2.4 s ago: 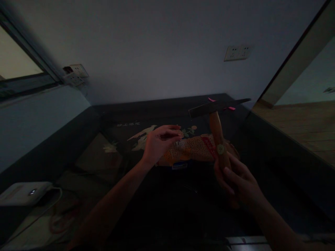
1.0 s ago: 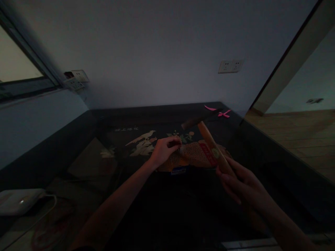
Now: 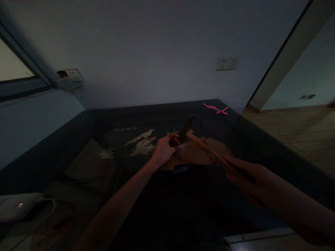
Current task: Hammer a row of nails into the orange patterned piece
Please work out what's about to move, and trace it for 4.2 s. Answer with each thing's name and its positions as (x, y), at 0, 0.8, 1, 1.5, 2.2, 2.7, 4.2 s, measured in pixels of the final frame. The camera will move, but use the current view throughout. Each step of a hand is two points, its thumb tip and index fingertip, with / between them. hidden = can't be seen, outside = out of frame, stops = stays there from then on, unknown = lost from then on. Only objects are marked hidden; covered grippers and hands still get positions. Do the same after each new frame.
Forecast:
left hand: (181, 147)/(180, 141) (181, 148)/(180, 140) (181, 148)/(180, 140) (180, 147)/(180, 140) (181, 147)/(179, 138) (180, 147)/(180, 139) (193, 192)/(194, 192)
right hand: (224, 177)/(214, 158) (225, 175)/(214, 155) (225, 175)/(215, 155) (226, 174)/(217, 155) (224, 176)/(214, 158) (226, 173)/(216, 157) (214, 166)/(212, 152)

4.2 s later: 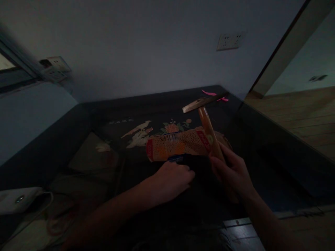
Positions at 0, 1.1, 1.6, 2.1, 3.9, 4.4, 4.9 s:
wooden-handled hammer: (212, 141) (212, 140) (212, 141) (212, 141) (221, 133) (214, 138) (211, 146)
small metal nail: hidden hidden (189, 163) (182, 145) (178, 138) stops
left hand: (188, 183)/(189, 182) (184, 180)/(188, 182) (184, 160)/(184, 160) (181, 145)/(181, 141) (178, 137)/(179, 135) (177, 137)/(178, 133) (177, 137)/(177, 132)
right hand: (210, 157)/(209, 142) (210, 156)/(209, 142) (209, 156)/(208, 142) (209, 157)/(209, 143) (231, 162)/(223, 139) (224, 167)/(215, 147) (223, 170)/(212, 150)

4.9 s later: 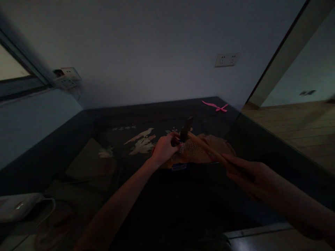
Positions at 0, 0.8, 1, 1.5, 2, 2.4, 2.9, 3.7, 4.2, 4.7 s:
wooden-handled hammer: (214, 153) (213, 153) (216, 148) (214, 152) (214, 152) (214, 147) (223, 148) stops
small metal nail: hidden hidden hidden hidden hidden hidden hidden (198, 186) (197, 173) (187, 150)
left hand: (181, 144)/(181, 139) (181, 145)/(181, 138) (181, 144)/(181, 137) (180, 145)/(181, 138) (180, 145)/(181, 137) (180, 145)/(181, 138) (198, 174)/(199, 174) (190, 187)/(193, 185) (191, 171)/(190, 174) (184, 149)/(184, 148)
right hand: (226, 176)/(214, 157) (227, 174)/(215, 157) (229, 173)/(217, 154) (228, 175)/(216, 157) (225, 176)/(214, 158) (219, 165)/(215, 151) (222, 165)/(220, 151) stops

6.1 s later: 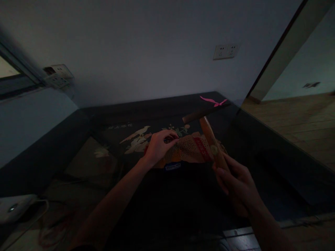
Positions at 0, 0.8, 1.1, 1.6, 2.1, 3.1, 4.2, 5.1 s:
wooden-handled hammer: (214, 149) (213, 148) (218, 140) (215, 144) (210, 147) (212, 153) (213, 163) (212, 166)
left hand: (176, 140)/(178, 139) (177, 142)/(179, 140) (178, 142)/(178, 139) (178, 143)/(178, 141) (178, 144)/(178, 142) (176, 144)/(177, 141) (157, 147)/(158, 144) (160, 145)/(162, 145)
right hand: (215, 168)/(212, 153) (215, 167)/(212, 150) (228, 166)/(219, 142) (226, 175)/(216, 153) (223, 178)/(213, 155) (222, 181)/(213, 159) (220, 187)/(215, 167) (218, 189)/(214, 170)

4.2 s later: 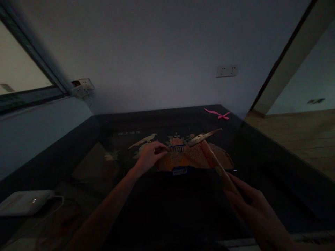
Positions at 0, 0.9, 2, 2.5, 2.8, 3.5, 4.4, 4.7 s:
wooden-handled hammer: (218, 168) (217, 172) (301, 235) (286, 228) (260, 209) (225, 164) (217, 157) (214, 157)
orange patterned piece with blue base: (192, 158) (192, 158) (190, 157) (199, 150) (210, 139) (216, 134) stops
left hand: (166, 151)/(167, 149) (169, 150)/(170, 150) (161, 175)/(159, 161) (182, 164)/(178, 150) (195, 151)/(189, 137) (200, 145)/(195, 133) (188, 175)/(193, 162) (189, 177)/(194, 163)
right hand: (225, 190)/(220, 172) (224, 193)/(219, 176) outside/(282, 235) (296, 242)/(282, 226) (261, 212)/(256, 202) (222, 168)/(220, 165) (215, 160)/(213, 158) (214, 160)/(212, 157)

